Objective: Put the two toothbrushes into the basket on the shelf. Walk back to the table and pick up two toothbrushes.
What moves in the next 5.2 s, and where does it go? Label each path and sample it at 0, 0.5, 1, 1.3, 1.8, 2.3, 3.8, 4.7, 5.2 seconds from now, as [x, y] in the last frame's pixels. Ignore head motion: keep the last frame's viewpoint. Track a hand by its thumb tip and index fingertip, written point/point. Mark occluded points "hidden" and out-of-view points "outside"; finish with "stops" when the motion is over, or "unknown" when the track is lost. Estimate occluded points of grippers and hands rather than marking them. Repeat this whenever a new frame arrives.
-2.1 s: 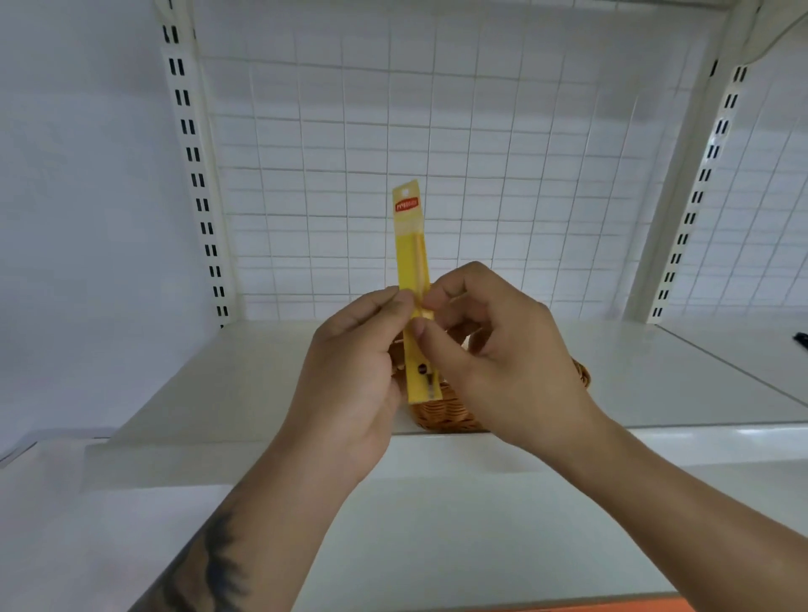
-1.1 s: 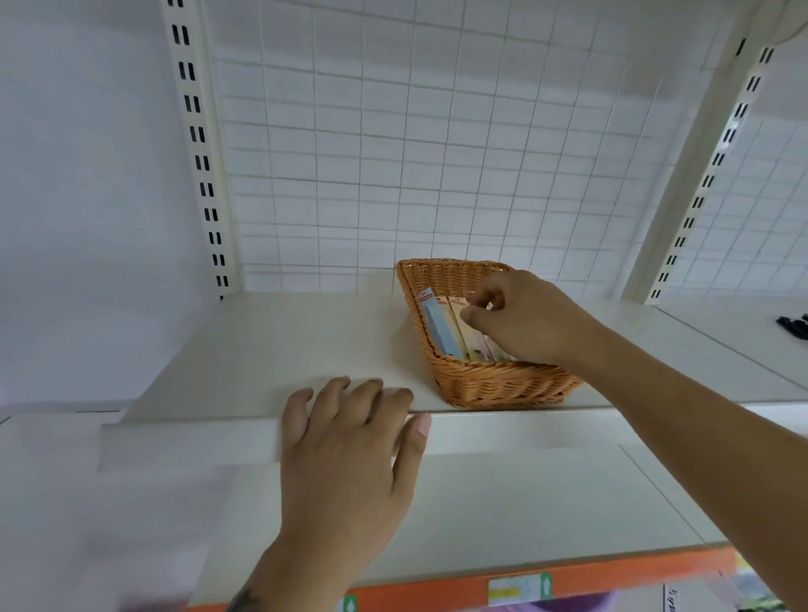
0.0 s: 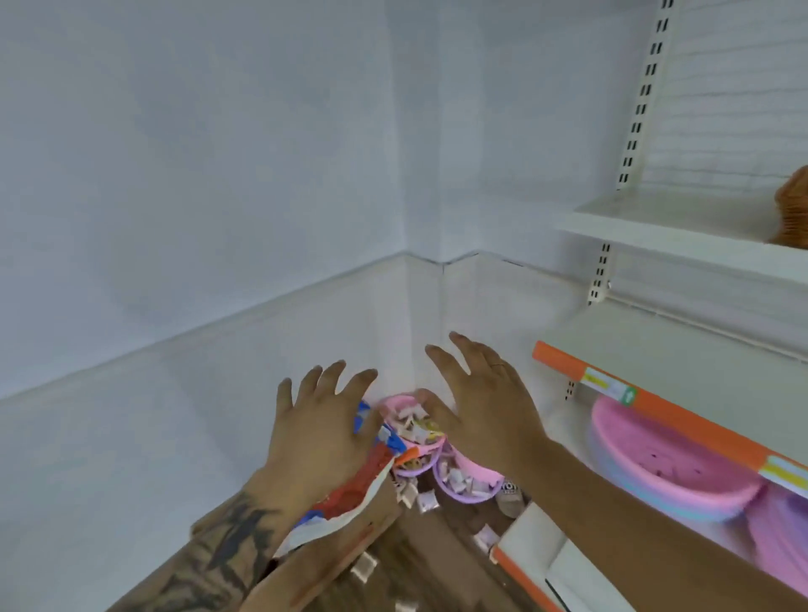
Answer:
left hand: [380, 410]/[373, 371] [34, 461]/[66, 420] outside outside outside outside outside outside outside
right hand: [422, 390]/[433, 356] [69, 440]/[111, 389] outside outside outside outside outside outside outside

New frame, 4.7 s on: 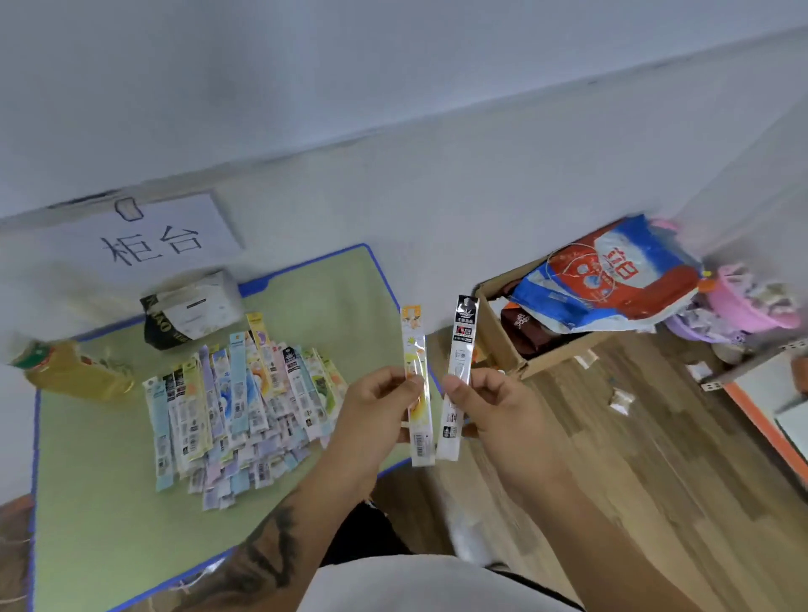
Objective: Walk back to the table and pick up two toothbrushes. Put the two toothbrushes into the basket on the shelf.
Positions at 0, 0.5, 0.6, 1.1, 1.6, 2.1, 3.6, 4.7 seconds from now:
white and yellow toothbrush pack with orange top: [417, 385] outside outside outside outside outside hidden hidden
white toothbrush pack with black top: [457, 376] outside outside outside outside outside outside hidden
left hand: [419, 381]/[428, 386] outside outside outside outside outside unknown
right hand: [449, 379]/[447, 393] outside outside outside outside outside unknown

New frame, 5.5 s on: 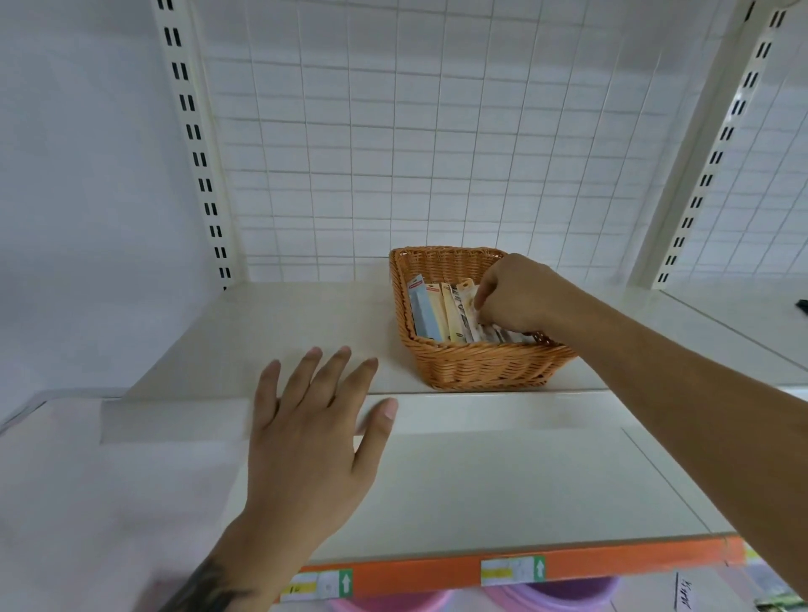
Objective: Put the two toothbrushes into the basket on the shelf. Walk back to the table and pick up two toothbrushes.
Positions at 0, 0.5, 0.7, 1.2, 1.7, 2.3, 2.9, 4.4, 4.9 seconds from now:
white and yellow toothbrush pack with orange top: [471, 313] [523, 333] hidden hidden hidden hidden hidden hidden hidden
left hand: [380, 401]/[362, 373] [415, 499]/[386, 431] outside/[343, 568] unknown
right hand: [489, 314]/[481, 315] [484, 457]/[478, 391] outside/[425, 533] unknown

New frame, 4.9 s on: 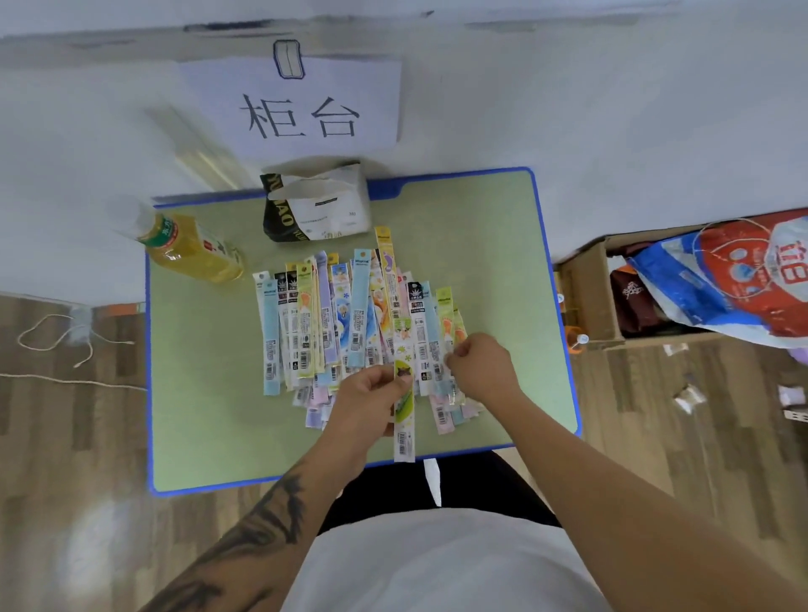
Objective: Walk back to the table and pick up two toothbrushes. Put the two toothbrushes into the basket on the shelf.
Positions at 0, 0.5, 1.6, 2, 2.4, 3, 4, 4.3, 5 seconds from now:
white and green cartoon toothbrush pack: [403, 395] [492, 380] outside outside outside hidden hidden hidden hidden
lime green toothbrush pack with orange print: [451, 350] [545, 381] outside outside outside hidden hidden hidden hidden
left hand: [408, 377]/[412, 380] [498, 385]/[507, 368] outside outside outside unknown
right hand: [455, 356]/[458, 362] [541, 397]/[546, 395] outside outside outside unknown

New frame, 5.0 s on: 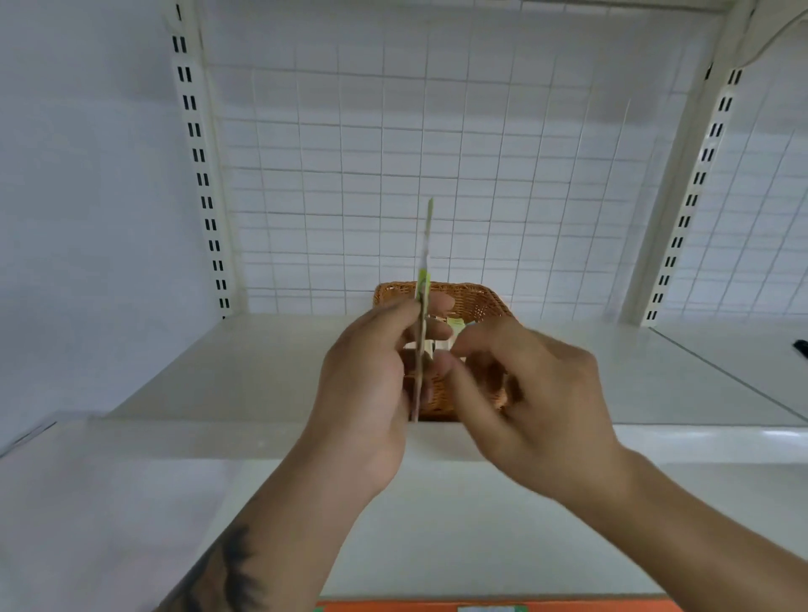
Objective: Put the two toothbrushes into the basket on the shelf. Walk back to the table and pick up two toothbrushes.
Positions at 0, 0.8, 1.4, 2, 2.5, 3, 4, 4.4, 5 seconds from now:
white and green cartoon toothbrush pack: [422, 309] [465, 344] [443, 347] [532, 423] hidden hidden hidden hidden hidden
left hand: [421, 306]/[456, 308] [360, 438]/[332, 403] [359, 450]/[336, 410] outside unknown
right hand: [447, 349]/[455, 348] [483, 336]/[472, 334] [443, 320]/[454, 327] outside unknown

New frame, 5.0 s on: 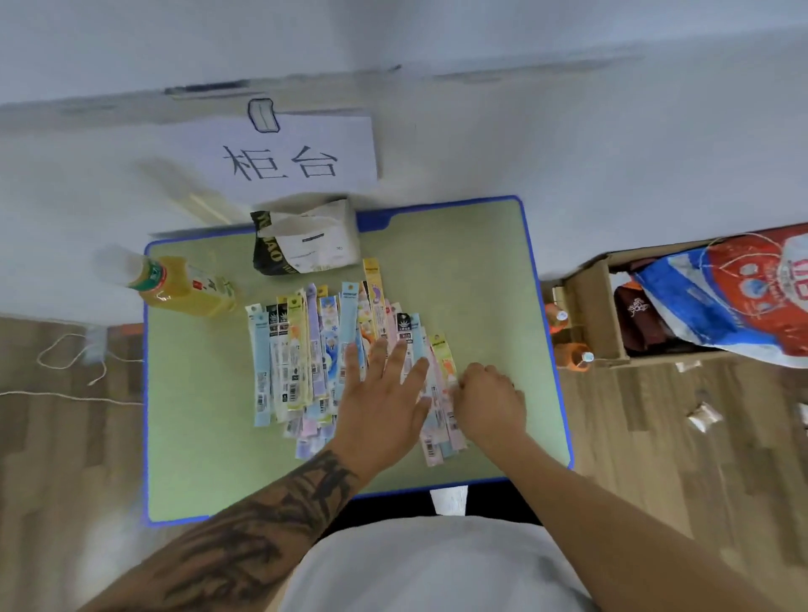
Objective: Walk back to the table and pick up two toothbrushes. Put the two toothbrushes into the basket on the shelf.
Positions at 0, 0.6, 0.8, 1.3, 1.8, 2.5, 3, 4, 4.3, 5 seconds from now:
lime green toothbrush pack with orange print: [448, 385] [411, 421] [366, 428] [355, 443] [507, 478] outside outside hidden hidden hidden
white toothbrush pack with black top: [407, 341] [407, 341] [407, 341] [407, 369] [548, 445] outside outside hidden hidden hidden
left hand: [425, 399]/[413, 367] [414, 398]/[417, 416] [373, 406]/[372, 426] [364, 423]/[361, 436] [501, 452]/[512, 451] outside outside unknown
right hand: [458, 384]/[466, 386] [407, 416]/[431, 423] [405, 413]/[408, 421] [406, 379]/[413, 389] [542, 467]/[540, 465] outside outside unknown

